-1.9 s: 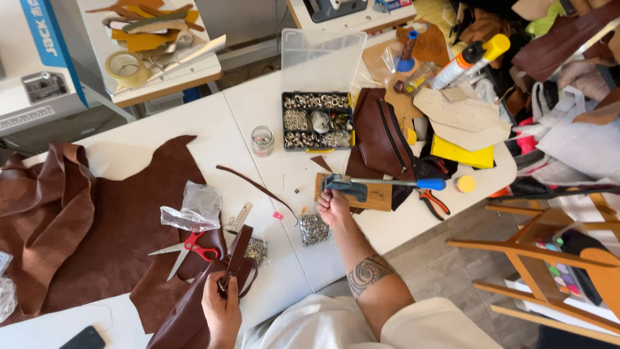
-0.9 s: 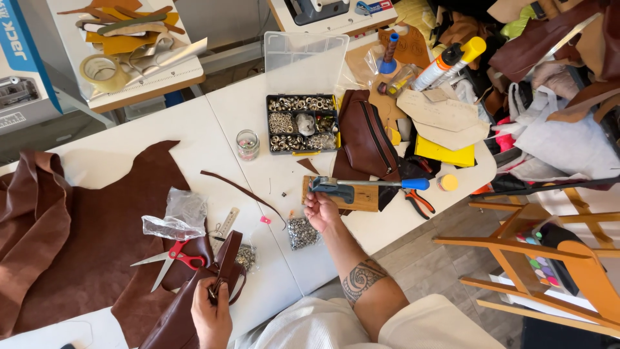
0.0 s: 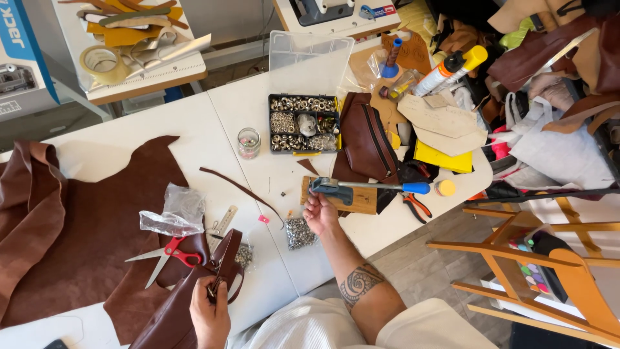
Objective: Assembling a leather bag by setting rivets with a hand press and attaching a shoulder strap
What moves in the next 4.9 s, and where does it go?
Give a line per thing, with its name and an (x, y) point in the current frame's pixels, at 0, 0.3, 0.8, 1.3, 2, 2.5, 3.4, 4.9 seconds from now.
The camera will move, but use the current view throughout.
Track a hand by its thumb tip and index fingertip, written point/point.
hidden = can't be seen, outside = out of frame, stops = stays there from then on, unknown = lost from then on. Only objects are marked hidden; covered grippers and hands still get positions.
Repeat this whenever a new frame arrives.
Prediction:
brown leather bag with buckled strap: (177, 315) (176, 316) (171, 326) (168, 330) (169, 326) (172, 322) (169, 331) (187, 329)
left hand: (221, 284)/(218, 281) (221, 284)/(217, 281) (222, 286)/(220, 284) (222, 291)/(219, 289) (223, 291)/(221, 289) (223, 290)/(220, 287) (261, 272)/(257, 260) (323, 199)/(320, 198)
right hand: (319, 191)/(313, 192) (322, 192)/(316, 197) (322, 191)/(316, 192) (318, 191)/(314, 189) (319, 191)/(317, 194) (313, 195)/(321, 196) (260, 270)/(257, 259) (323, 206)/(330, 208)

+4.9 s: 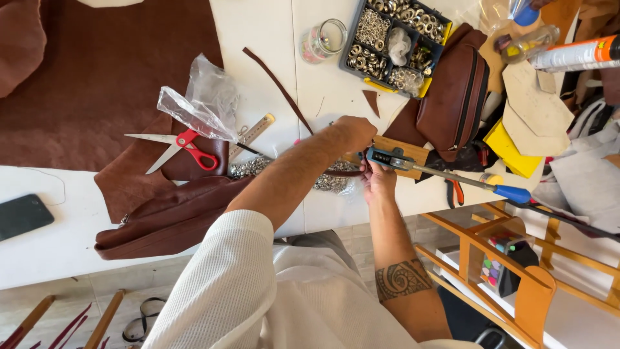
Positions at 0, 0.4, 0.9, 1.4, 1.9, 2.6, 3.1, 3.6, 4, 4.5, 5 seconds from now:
brown leather bag with buckled strap: (174, 218) (176, 216) (173, 218) (190, 214) (190, 214) (222, 207) stops
blue-handled hand press on wooden base: (397, 159) (397, 159) (397, 159) (354, 158) (338, 158) (412, 167) (392, 152) (379, 154) (372, 157) (368, 155) (366, 160)
left hand: (371, 146)/(365, 141) (362, 156)/(373, 149) (360, 155)/(365, 149) (359, 152)/(363, 146) (375, 148)/(383, 140) (354, 197)/(366, 136) (321, 165)/(315, 138) (322, 177)/(298, 168) (293, 177)/(283, 169) (288, 170)/(270, 172) (284, 170)/(276, 168)
right hand: (365, 152)/(370, 157) (365, 152)/(370, 157) (410, 184)/(411, 179) (515, 175)/(461, 193) (325, 133)/(338, 159) (300, 139)/(313, 137) (421, 152)/(422, 147) (407, 139)/(405, 136) (406, 141)/(401, 137) stops

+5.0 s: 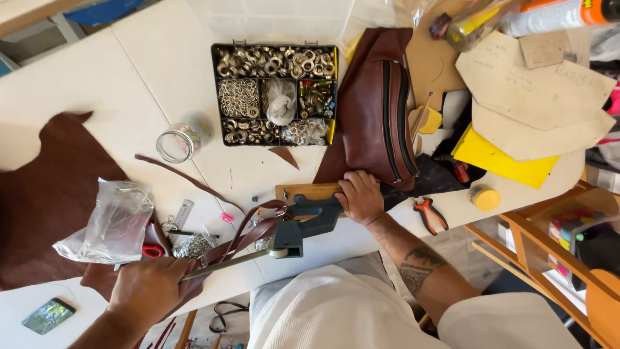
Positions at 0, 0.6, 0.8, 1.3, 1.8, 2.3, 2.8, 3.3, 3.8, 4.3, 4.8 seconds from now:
brown leather bag with buckled strap: (191, 283) (191, 283) (191, 283) (191, 283) (191, 283) (150, 305) (155, 292) (153, 284) (156, 283) (154, 288) (152, 287)
blue-handled hand press on wooden base: (308, 213) (310, 213) (312, 210) (311, 204) (315, 222) (328, 198) stops
left hand: (191, 274)/(183, 273) (195, 267)/(187, 270) (193, 268)/(182, 272) (193, 264)/(184, 259) outside/(303, 343) (278, 223)/(277, 193) (258, 252)/(257, 245) (193, 331)/(181, 330) outside/(168, 343) (180, 339)/(174, 332) (193, 330)/(186, 325)
right hand: (335, 195)/(340, 183) (336, 195)/(342, 185) (336, 194)/(342, 186) (332, 186)/(341, 184) (344, 226)/(336, 214) (356, 257)/(349, 247) (341, 276)/(339, 270) (255, 214)/(251, 206) (245, 206)/(243, 206) (286, 127)/(295, 110) (261, 207)/(260, 201)

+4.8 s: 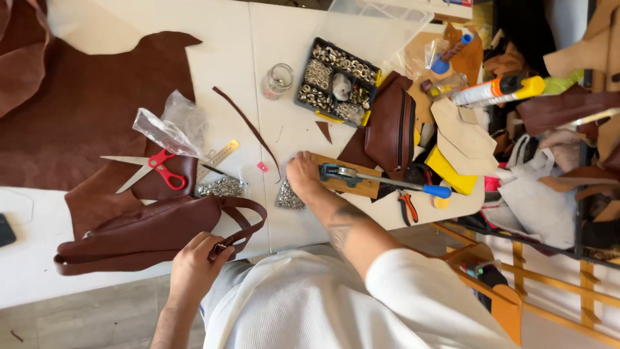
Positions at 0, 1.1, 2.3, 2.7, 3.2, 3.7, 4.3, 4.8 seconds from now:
brown leather bag with buckled strap: (143, 236) (144, 239) (146, 241) (140, 244) (134, 247) (129, 248) (130, 253) (134, 253)
left hand: (230, 249)/(222, 244) (221, 263)/(215, 260) (223, 258)/(223, 261) (211, 253)/(207, 253) (211, 248)/(210, 245) (216, 241)/(191, 265) (234, 268)/(224, 230) (236, 266)/(232, 243)
right hand: (298, 169)/(295, 166) (371, 71)/(372, 65) (243, 249)/(226, 248) (220, 266)/(214, 240) (223, 246)/(215, 234) (223, 260)/(222, 242) (237, 255)/(239, 238) (240, 251)/(235, 250)

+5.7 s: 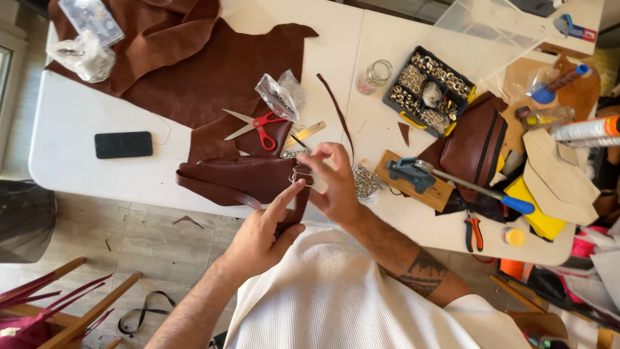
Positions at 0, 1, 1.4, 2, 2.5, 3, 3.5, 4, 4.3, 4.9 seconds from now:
brown leather bag with buckled strap: (242, 181) (243, 186) (192, 200) (183, 199) (217, 200) (225, 197) (230, 193) (229, 192) (228, 194) (175, 223)
left hand: (300, 226)/(298, 179) (148, 215)/(128, 172) (207, 187)/(189, 162) (185, 204)/(173, 182) (228, 189)/(219, 165) (241, 202)/(227, 185) (228, 211)/(217, 195) (222, 210)/(211, 196) (212, 206)/(205, 185) (152, 184)/(147, 151)
right hand: (296, 178)/(302, 154) (262, 156)/(245, 140) (193, 158)/(183, 146) (200, 165)/(202, 160) (224, 170)/(223, 147) (241, 169)/(242, 165) (271, 171)/(270, 172) (302, 172)/(300, 171) (282, 193)/(287, 156) (204, 211)/(202, 179)

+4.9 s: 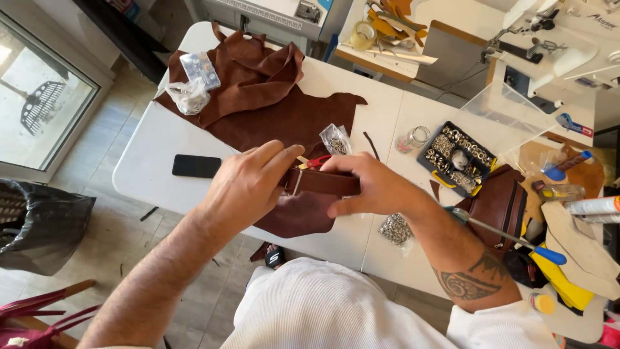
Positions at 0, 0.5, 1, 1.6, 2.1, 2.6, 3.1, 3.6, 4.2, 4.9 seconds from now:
brown leather bag with buckled strap: (298, 208) (287, 208) (289, 208) (287, 203) (300, 195) (284, 207) (322, 189) (322, 184) (334, 194) (339, 191)
left hand: (287, 177)/(296, 151) (259, 158)/(256, 165) (295, 176)/(288, 175) (309, 148)/(308, 163) (281, 165)/(280, 180) (256, 174)/(255, 191) (350, 156)/(353, 102) (320, 129)/(336, 117) (346, 175)/(340, 140) (317, 165)/(317, 132)
right hand: (326, 201)/(320, 180) (328, 170)/(336, 196) (300, 190)/(304, 151) (319, 176)/(319, 151) (330, 180)/(331, 152) (353, 172)/(353, 142) (373, 143)/(345, 120) (355, 160)/(351, 141) (337, 166)/(336, 142) (379, 179)/(353, 170)

